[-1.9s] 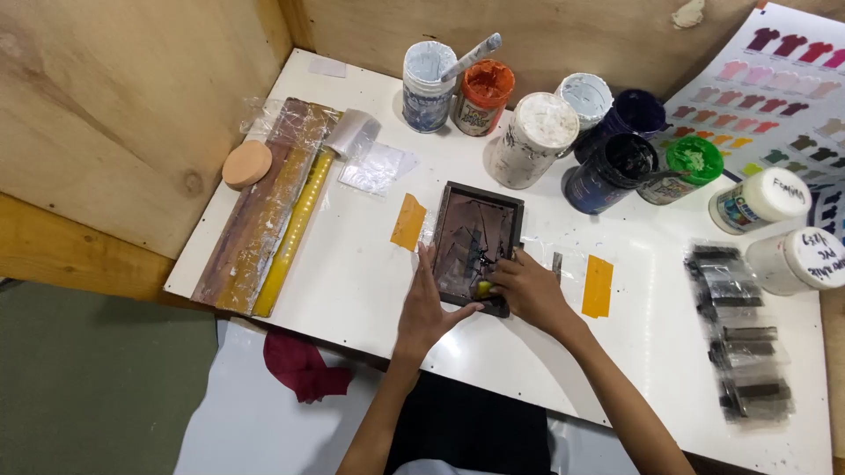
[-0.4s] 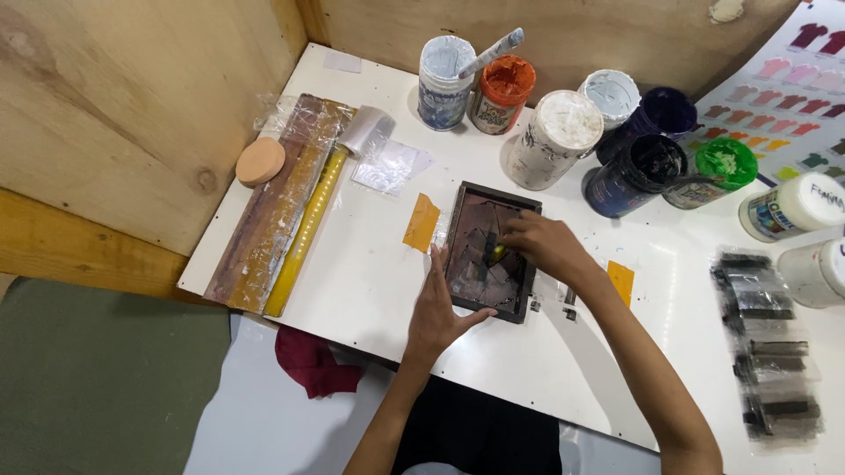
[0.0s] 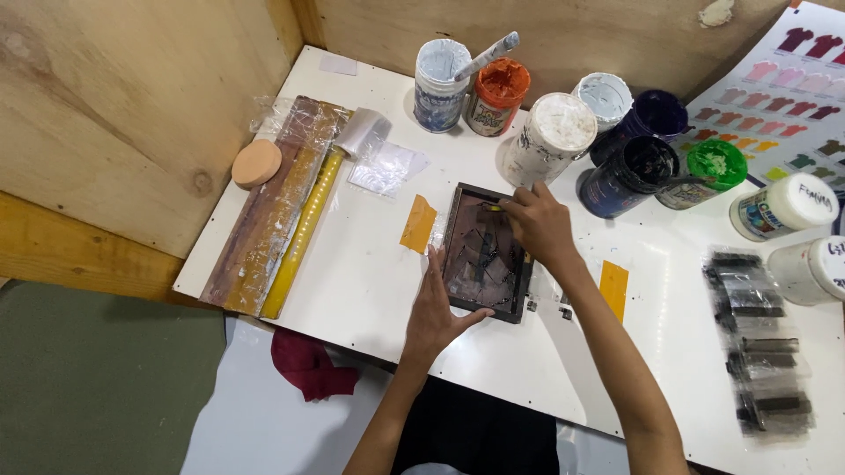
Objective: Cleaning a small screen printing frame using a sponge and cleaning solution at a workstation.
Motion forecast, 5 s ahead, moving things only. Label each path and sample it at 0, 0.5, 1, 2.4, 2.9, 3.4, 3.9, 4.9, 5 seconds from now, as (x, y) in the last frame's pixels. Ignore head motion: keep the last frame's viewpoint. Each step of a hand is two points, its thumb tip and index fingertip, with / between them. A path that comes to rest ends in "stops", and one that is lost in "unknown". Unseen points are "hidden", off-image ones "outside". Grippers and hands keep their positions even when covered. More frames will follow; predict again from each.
small yellow sponge-like squeegee: (494, 207) (490, 239) (503, 234) (485, 259) (488, 200) (476, 262) (486, 280) (493, 228) (494, 232)
right hand: (508, 207)/(504, 210) (509, 240)/(499, 242) (513, 234)/(509, 234) (495, 265)/(493, 263) (499, 202)/(495, 203) (493, 267)/(484, 269) (496, 285)/(496, 279) (503, 233)/(502, 227) (503, 238)/(504, 232)

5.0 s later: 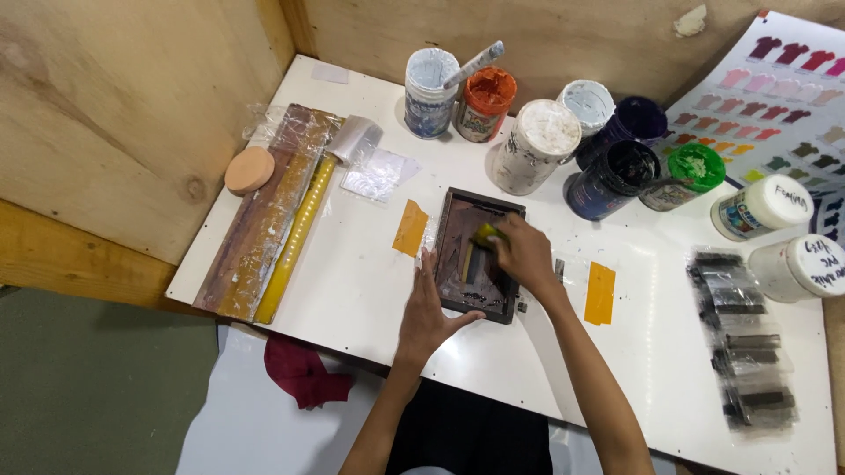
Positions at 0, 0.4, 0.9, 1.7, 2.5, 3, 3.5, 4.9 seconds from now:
small yellow sponge-like squeegee: (485, 235) (475, 292) (478, 254) (498, 280) (501, 235) (514, 236) stops
left hand: (486, 314)/(428, 250) (486, 313)/(426, 249) (485, 313)/(427, 249) (483, 314)/(426, 249) (484, 311)/(429, 249) (486, 315)/(426, 249) (485, 318)/(435, 253) (466, 310)/(436, 302)
right hand: (493, 240)/(493, 235) (487, 296)/(484, 290) (489, 257)/(489, 250) (517, 288)/(508, 285) (510, 236)/(513, 230) (507, 241)/(523, 222) (529, 237)/(543, 221) (579, 266)/(597, 262)

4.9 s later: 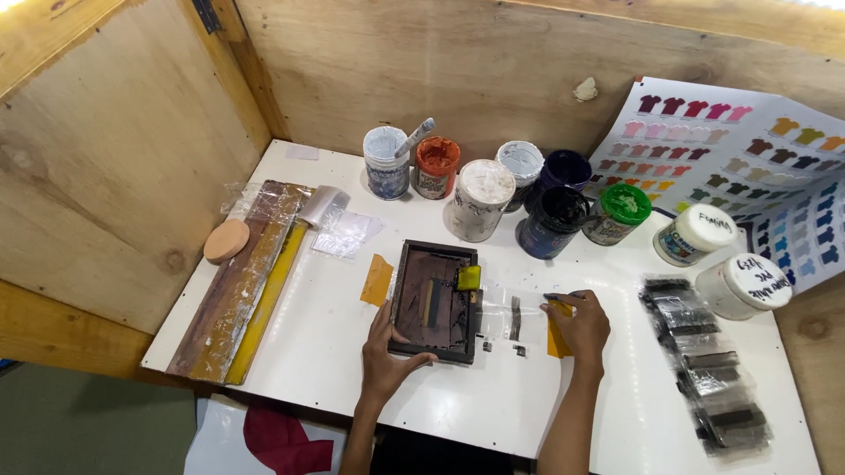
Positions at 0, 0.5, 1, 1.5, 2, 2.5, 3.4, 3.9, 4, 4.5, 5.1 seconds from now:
small black screen printing frame: (436, 301) (434, 301) (432, 299) (431, 299) (403, 283) (388, 282) (413, 300) (419, 306) stops
small yellow sponge-like squeegee: (469, 277) (469, 277) (465, 276) (464, 273) (427, 250) (412, 248) (446, 279) (452, 286) (452, 286) (449, 282) (445, 278)
left hand: (434, 355)/(405, 349) (435, 357)/(404, 350) (434, 354)/(403, 349) (430, 352)/(403, 349) (407, 341)/(380, 346) (395, 341)/(368, 342) (412, 357)/(380, 351) (417, 362)/(385, 351) stops
right hand: (542, 304)/(559, 299) (536, 297)/(555, 284) (536, 297)/(559, 283) (536, 299)/(553, 293) (542, 302)/(559, 294) (558, 307)/(576, 298) (581, 301)/(590, 299) (569, 299)/(576, 296) (556, 297)/(561, 292) (461, 292)/(467, 277) (448, 286)/(458, 266)

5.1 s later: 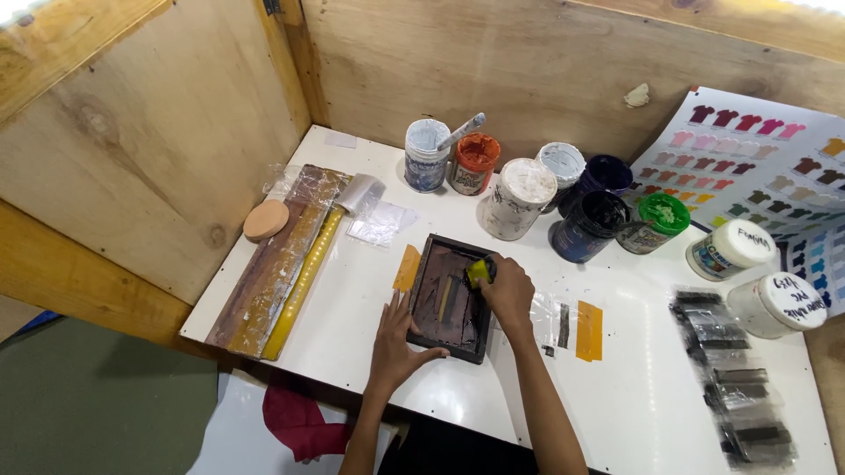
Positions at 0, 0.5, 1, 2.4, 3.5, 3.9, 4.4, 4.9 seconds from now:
small yellow sponge-like squeegee: (478, 272) (457, 269) (453, 264) (468, 289) (460, 297) (456, 323) (459, 302) (457, 326)
left hand: (451, 353)/(418, 339) (452, 352)/(419, 338) (451, 352)/(417, 338) (455, 348)/(422, 291) stops
right hand: (479, 280)/(489, 261) (461, 270)/(459, 264) (460, 267)/(455, 261) (486, 304)/(473, 304) (476, 301)/(462, 306) (479, 324)/(465, 326) (474, 302)/(462, 303) (466, 335)/(462, 323)

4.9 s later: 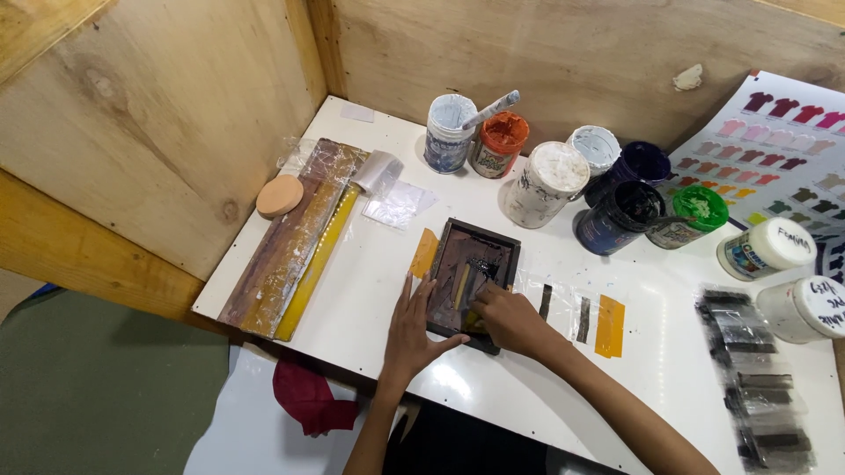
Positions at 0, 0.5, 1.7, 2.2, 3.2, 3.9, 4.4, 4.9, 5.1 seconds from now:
small yellow sponge-like squeegee: (473, 317) (476, 280) (489, 248) (487, 239) (469, 267) (465, 263) (495, 243) (473, 269) (461, 272)
right hand: (480, 326)/(477, 313) (488, 286)/(484, 276) (491, 255)/(492, 243) (489, 237)/(489, 239) (481, 270)/(477, 269) (475, 267)/(472, 266) (497, 247)/(498, 245) (474, 275)/(479, 275) (464, 282)/(464, 277)

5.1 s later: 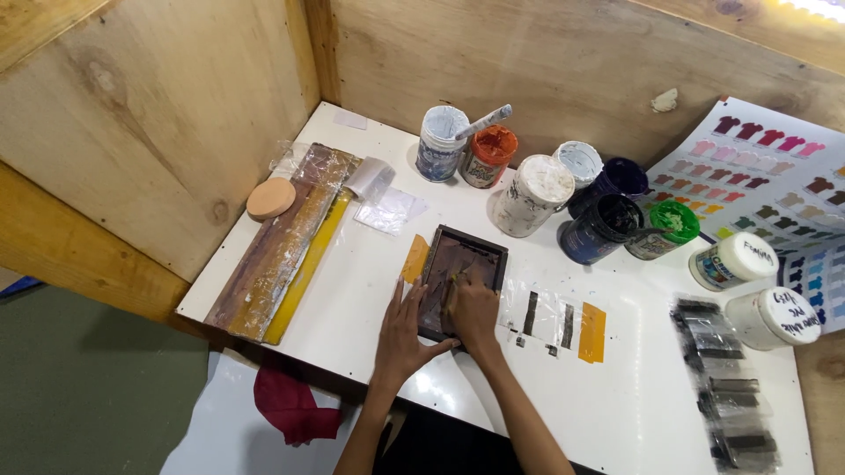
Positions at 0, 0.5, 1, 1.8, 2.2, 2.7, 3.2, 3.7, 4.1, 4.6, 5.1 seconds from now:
small yellow sponge-like squeegee: (453, 278) (464, 255) (450, 299) (465, 256) (450, 299) (454, 303) (451, 315) (464, 270) (471, 253) stops
left hand: (459, 339)/(428, 286) (463, 340)/(428, 286) (461, 342)/(427, 288) (463, 342)/(427, 287) (462, 343)/(427, 288) (462, 346)/(427, 289) (462, 345)/(426, 290) (463, 344)/(428, 288) (462, 342)/(428, 289) (461, 348)/(429, 317) (457, 349)/(425, 332)
right hand: (455, 288)/(456, 283) (466, 260)/(468, 258) (460, 306)/(454, 301) (469, 262)/(466, 258) (459, 306)/(454, 300) (463, 308)/(458, 302) (461, 322)/(457, 313) (470, 273)/(471, 268) (477, 260)/(476, 249) (480, 250)/(477, 235) (560, 275)/(559, 264)

